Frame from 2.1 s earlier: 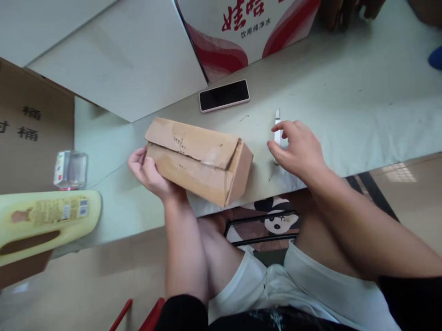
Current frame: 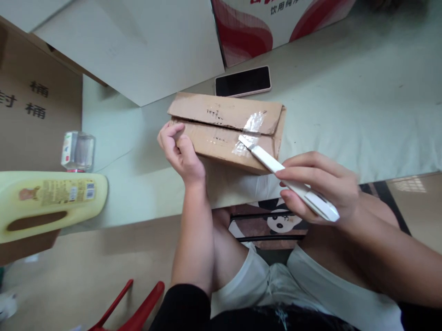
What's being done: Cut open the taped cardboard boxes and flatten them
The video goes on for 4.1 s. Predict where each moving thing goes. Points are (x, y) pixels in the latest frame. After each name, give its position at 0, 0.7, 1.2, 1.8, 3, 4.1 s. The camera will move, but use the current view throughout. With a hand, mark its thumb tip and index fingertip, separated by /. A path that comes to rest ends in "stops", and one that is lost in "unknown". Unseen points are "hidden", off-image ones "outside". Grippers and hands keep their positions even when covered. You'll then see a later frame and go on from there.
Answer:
white utility knife: (289, 178) (291, 177) (292, 178) (281, 172) (291, 173) (299, 183)
right hand: (279, 187)/(272, 181) (282, 183)/(278, 175) (284, 181)/(280, 190) (274, 178)/(267, 187) (281, 181)/(276, 188) (279, 185)/(279, 195)

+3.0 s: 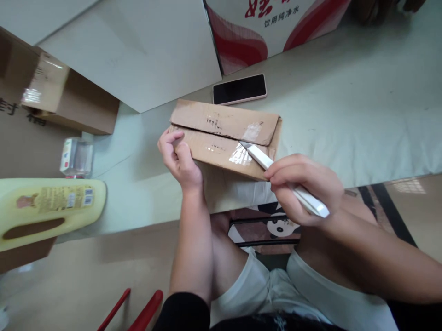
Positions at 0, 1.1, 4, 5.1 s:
small brown cardboard box: (225, 137) (225, 139) (227, 131) (231, 127)
white utility knife: (285, 178) (290, 189) (308, 124) (308, 124)
left hand: (179, 146)/(180, 137) (180, 144)/(181, 136) (160, 142)/(175, 138) (170, 150)/(181, 141)
right hand: (276, 186)/(271, 194) (274, 190)/(274, 200) (273, 163)/(285, 108) (288, 137)/(291, 155)

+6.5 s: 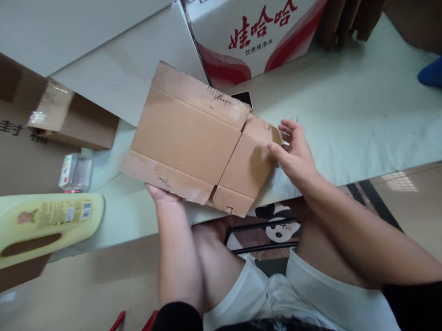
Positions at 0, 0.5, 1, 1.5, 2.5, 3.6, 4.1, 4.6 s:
small brown cardboard box: (204, 143) (216, 139) (221, 135) (286, 64) outside hidden hidden hidden
left hand: (143, 161)/(157, 148) (146, 156)/(160, 148) (160, 153)/(168, 144) (141, 160)/(156, 161) (142, 154)/(154, 156) (131, 161)/(140, 163) stops
right hand: (265, 145)/(277, 125) (276, 137)/(285, 125) (257, 173)/(262, 176) (296, 145)/(293, 152) (391, 54)/(416, 10) (236, 120)/(221, 96) (236, 118)/(223, 89) (236, 116)/(223, 91)

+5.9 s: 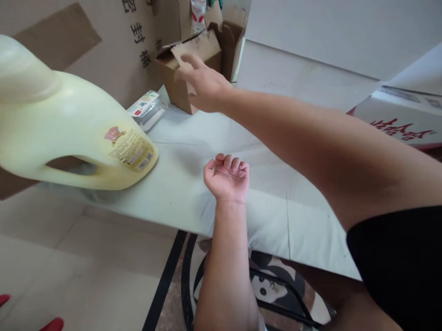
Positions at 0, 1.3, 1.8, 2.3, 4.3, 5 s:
small brown cardboard box: (188, 72) (197, 86) (289, 171) (316, 199) (342, 147) (343, 192)
left hand: (214, 159)/(221, 162) (200, 166)/(206, 171) (205, 166)/(208, 161) (298, 159)/(286, 163) unknown
right hand: (196, 96)/(178, 83) (205, 116)/(210, 86) (345, 199)/(345, 180) (382, 234)/outside (382, 253)/(398, 217) outside/(425, 221)

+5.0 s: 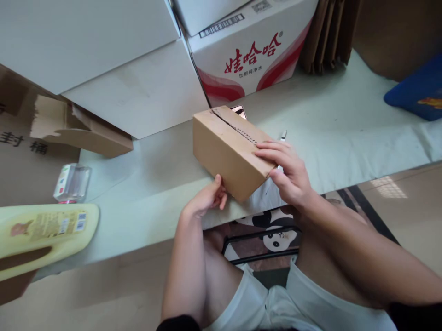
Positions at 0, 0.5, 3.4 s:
white utility knife: (283, 138) hidden (270, 211)
small brown cardboard box: (233, 152) (232, 151) (215, 171)
left hand: (221, 171)/(230, 196) (192, 162)/(193, 165) (171, 171)/(170, 166)
right hand: (265, 174)/(249, 156) (263, 160)/(256, 151) (280, 236)/(267, 215)

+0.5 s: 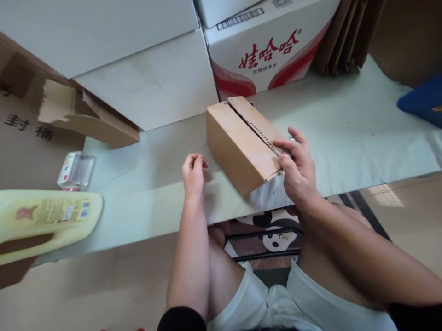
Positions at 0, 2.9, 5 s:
white utility knife: hidden (289, 206) (265, 151)
small brown cardboard box: (245, 145) (225, 166) hidden
left hand: (202, 156)/(201, 159) (182, 163)/(180, 157) unknown
right hand: (277, 156)/(269, 146) (301, 230)/(282, 210) (256, 178)/(254, 167)

